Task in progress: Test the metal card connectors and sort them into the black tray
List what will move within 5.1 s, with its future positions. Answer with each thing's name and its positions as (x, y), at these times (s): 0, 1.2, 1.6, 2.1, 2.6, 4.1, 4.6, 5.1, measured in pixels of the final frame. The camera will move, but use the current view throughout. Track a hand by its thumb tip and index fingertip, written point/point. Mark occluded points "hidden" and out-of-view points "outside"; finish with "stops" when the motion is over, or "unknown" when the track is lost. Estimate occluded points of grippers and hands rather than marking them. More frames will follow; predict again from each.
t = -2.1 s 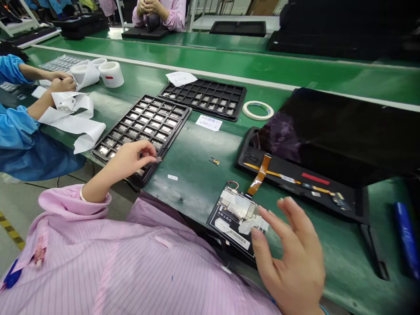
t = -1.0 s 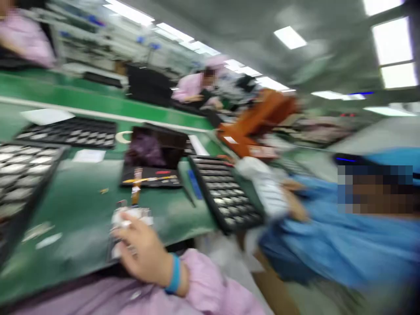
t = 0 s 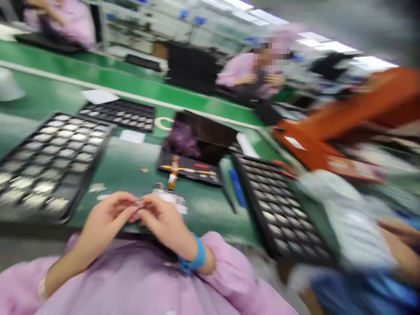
silver metal card connector: (138, 204) hidden (137, 176) stops
silver metal card connector: hidden (59, 205) (60, 204) (60, 204) (56, 202) (104, 209) stops
silver metal card connector: hidden hidden hidden hidden hidden (21, 194) (27, 196) (78, 220)
silver metal card connector: hidden hidden hidden (81, 156) (81, 147) hidden (114, 168) (114, 168)
silver metal card connector: hidden hidden hidden hidden hidden (84, 146) (117, 154) (117, 155)
left hand: (132, 205)/(132, 201) (48, 209)/(53, 204) (45, 210)/(44, 210) (48, 210)/(52, 202) (40, 205)/(38, 207) (23, 203)/(22, 201) (20, 197)/(21, 197) (55, 199)/(62, 197)
right hand: (135, 212)/(132, 207) (77, 163)/(73, 160) (96, 156)/(95, 156) (79, 161)/(83, 154) (84, 151)/(80, 147) (83, 150)/(84, 144) (113, 148)/(111, 148) (58, 155)/(63, 150)

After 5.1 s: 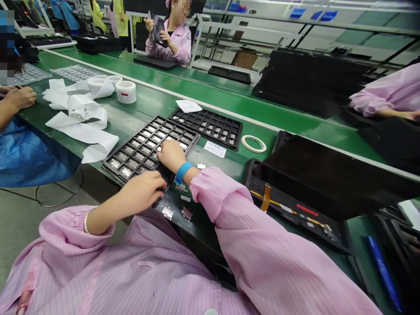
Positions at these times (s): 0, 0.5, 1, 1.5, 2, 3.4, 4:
silver metal card connector: hidden (158, 149) (197, 163) (193, 165) (189, 166) stops
silver metal card connector: hidden hidden (144, 168) (160, 161) (219, 165) (214, 175) hidden
silver metal card connector: hidden hidden hidden hidden (147, 164) (198, 205) (197, 205)
left hand: (160, 190)/(162, 189) (146, 172)/(145, 167) (145, 176)/(145, 172) (160, 166)/(156, 159) (148, 167)/(148, 164) (199, 193)/(198, 184) (168, 148)/(169, 144)
right hand: (159, 153)/(161, 149) (160, 152)/(160, 147) (201, 162)/(198, 163) (166, 163)/(165, 159) (219, 162)/(218, 161) (215, 170)/(213, 167) (179, 145)/(183, 141)

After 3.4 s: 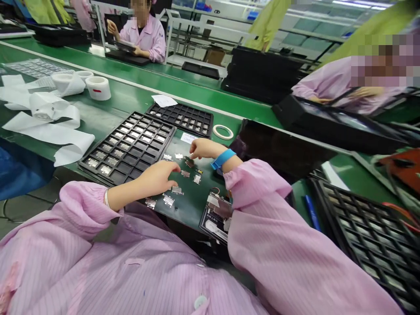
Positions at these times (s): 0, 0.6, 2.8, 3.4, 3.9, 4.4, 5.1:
silver metal card connector: hidden hidden (98, 169) (93, 168) (91, 166) (91, 166) (87, 164)
silver metal card connector: hidden (147, 134) (188, 192) stops
silver metal card connector: hidden (159, 138) (194, 153) stops
left hand: (177, 179)/(176, 171) (147, 142)/(147, 137) (102, 178)/(105, 170) (104, 176)/(100, 167) (104, 176)/(97, 170) (106, 176)/(99, 166) (100, 167)/(97, 163)
right hand: (190, 157)/(189, 155) (157, 138)/(160, 134) unknown

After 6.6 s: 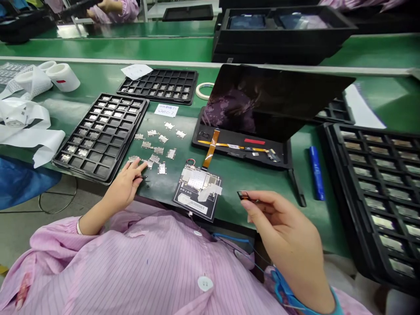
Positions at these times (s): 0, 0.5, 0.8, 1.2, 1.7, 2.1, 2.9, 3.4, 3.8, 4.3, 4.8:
small black and gold memory card: (243, 195) (233, 199) (231, 203) (224, 206) (210, 202) (226, 211) (227, 223) (231, 224) (225, 222) (222, 220) hidden
silver metal card connector: hidden hidden (162, 188) (149, 178) (187, 192) (207, 212) (210, 217) (209, 216) (210, 216) (212, 222) (235, 197)
silver metal card connector: (133, 160) (132, 148) stops
left hand: (138, 179)/(145, 174) (134, 170)/(137, 159) (158, 188)/(160, 191) (150, 181)/(146, 181) (192, 197)/(195, 183) (210, 215)/(210, 205) (213, 217)/(210, 210) (210, 209)/(211, 208) (213, 214)/(205, 207) (217, 221)/(209, 214) (216, 206)/(217, 195)
right hand: (242, 200)/(240, 196) (235, 204)/(232, 201) (233, 208)/(229, 204) (218, 205)/(220, 206) (211, 205)/(211, 200) (228, 214)/(227, 208) (234, 221)/(234, 215) (238, 221)/(238, 217) (231, 221)/(231, 216) (224, 222)/(225, 214) (240, 200)/(237, 192)

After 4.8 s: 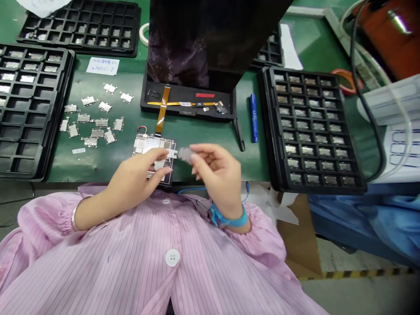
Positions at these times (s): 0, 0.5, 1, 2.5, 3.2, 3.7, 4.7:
silver metal card connector: (186, 155) (190, 142) (188, 145) (183, 145) stops
left hand: (168, 169)/(170, 157) (171, 162)/(178, 150) (151, 182)/(162, 173) (169, 163)/(173, 149) stops
right hand: (189, 157)/(187, 150) (195, 141)/(194, 137) (194, 144)/(192, 139) (187, 143)/(185, 140) stops

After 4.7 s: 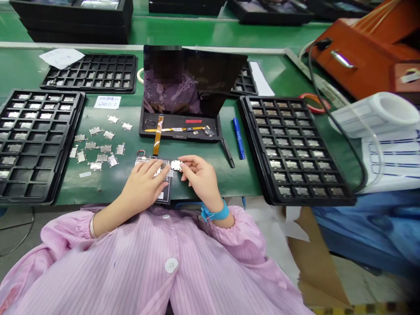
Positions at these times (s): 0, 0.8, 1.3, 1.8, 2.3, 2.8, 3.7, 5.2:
left hand: (166, 181)/(170, 167) (152, 197)/(159, 190) (153, 199)/(158, 190) (153, 199)/(158, 189) (183, 102)/(186, 73) (168, 55)/(176, 41) (177, 169)/(177, 165) (83, 176)/(82, 173)

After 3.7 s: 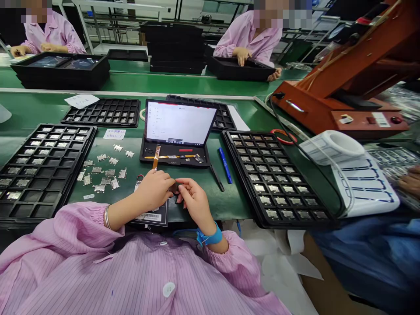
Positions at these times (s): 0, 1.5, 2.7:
small white label: (89, 196) (88, 194) (119, 169)
left hand: (172, 192)/(172, 189) (86, 197)/(84, 195) (121, 166)/(120, 164)

